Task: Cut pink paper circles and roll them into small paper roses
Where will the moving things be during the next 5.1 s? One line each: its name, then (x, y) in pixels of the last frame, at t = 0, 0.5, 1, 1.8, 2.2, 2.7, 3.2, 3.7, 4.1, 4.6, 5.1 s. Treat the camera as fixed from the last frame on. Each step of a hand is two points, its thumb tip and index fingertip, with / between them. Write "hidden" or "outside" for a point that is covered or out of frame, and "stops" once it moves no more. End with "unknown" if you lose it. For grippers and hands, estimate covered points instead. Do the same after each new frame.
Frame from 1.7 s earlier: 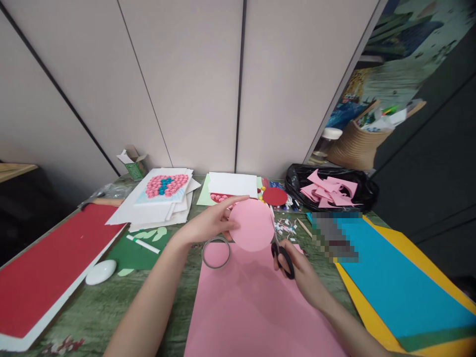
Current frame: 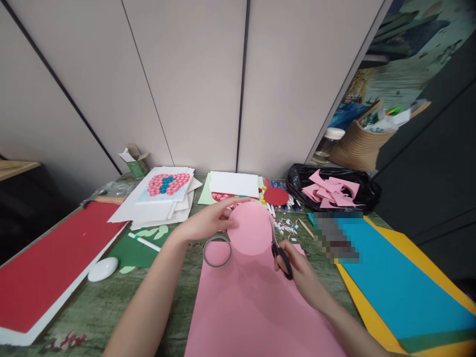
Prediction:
pink paper circle: (250, 228) (248, 227) (244, 227) (246, 234) (244, 232) (240, 231) (242, 236) (243, 237) (241, 236) (240, 235) (243, 242)
left hand: (238, 225)/(249, 201) (236, 222)/(246, 201) (232, 220)/(242, 200) (236, 224)/(248, 207) (233, 221)/(245, 205) (231, 218)/(241, 205) (234, 220)/(245, 209) (236, 222)/(247, 210) (234, 220)/(244, 209) (234, 217)/(244, 209) (238, 224)/(248, 215)

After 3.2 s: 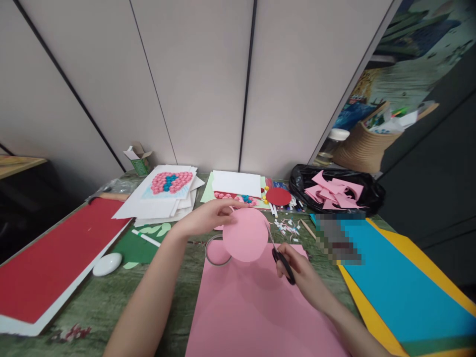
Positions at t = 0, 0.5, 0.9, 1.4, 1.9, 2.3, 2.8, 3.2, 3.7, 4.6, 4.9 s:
left hand: (238, 219)/(249, 208) (240, 221)/(250, 209) (238, 219)/(248, 209) (237, 216)/(247, 208) (242, 223)/(251, 214) (241, 222)/(249, 216) (239, 221)/(247, 218) (241, 224)/(250, 202) (240, 229)/(252, 209) (236, 225)/(247, 207) (236, 223)/(247, 207)

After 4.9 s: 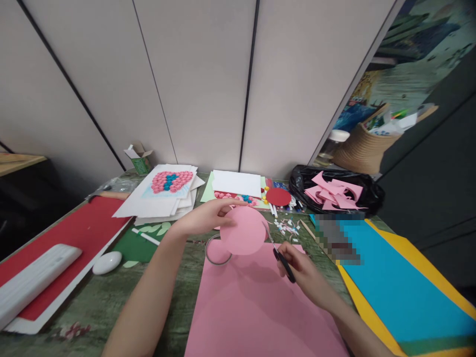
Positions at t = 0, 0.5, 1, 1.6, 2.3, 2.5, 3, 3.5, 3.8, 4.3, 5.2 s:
pink paper circle: (243, 231) (243, 232) (246, 236) (245, 234) (244, 234) (245, 237) (245, 242) (243, 243) (241, 245) (249, 225) (251, 233)
left hand: (236, 223)/(247, 207) (237, 224)/(249, 209) (239, 227)/(253, 210) (239, 225)/(252, 209) (239, 224)/(251, 209) (240, 227)/(253, 212) (238, 230)/(254, 218) (237, 230)/(253, 218) (235, 231)/(252, 221) (240, 223)/(251, 200) (240, 230)/(258, 207)

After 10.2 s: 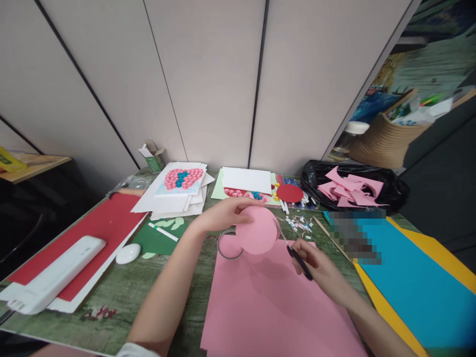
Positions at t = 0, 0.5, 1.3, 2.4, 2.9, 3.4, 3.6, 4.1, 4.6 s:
left hand: (252, 219)/(265, 205) (254, 225)/(270, 214) (252, 221)/(266, 206) (250, 229)/(268, 209) (249, 225)/(266, 205) (251, 221)/(265, 205) (251, 224)/(266, 209) (250, 228)/(267, 214) (249, 224)/(262, 213)

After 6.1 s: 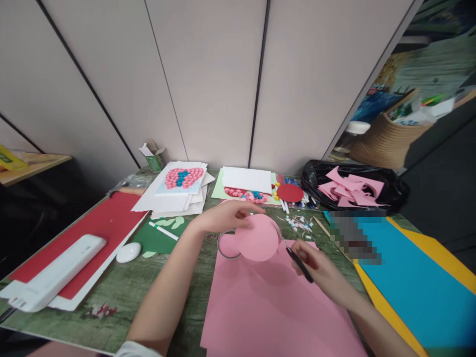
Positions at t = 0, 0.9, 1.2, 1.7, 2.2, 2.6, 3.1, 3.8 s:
pink paper circle: (257, 237) (261, 222) (261, 227) (261, 230) (257, 227) (256, 227) (259, 226) (261, 227)
left hand: (251, 225)/(264, 215) (253, 222)/(267, 200) (252, 225)/(268, 203) (251, 227)/(271, 207) (248, 223)/(265, 203) stops
right hand: (292, 257)/(298, 266) (295, 251)/(301, 259) (294, 252)/(299, 260) (294, 252)/(300, 261) (292, 254)/(300, 264) (291, 253)/(300, 264) (299, 250)/(304, 259) (296, 250)/(301, 259)

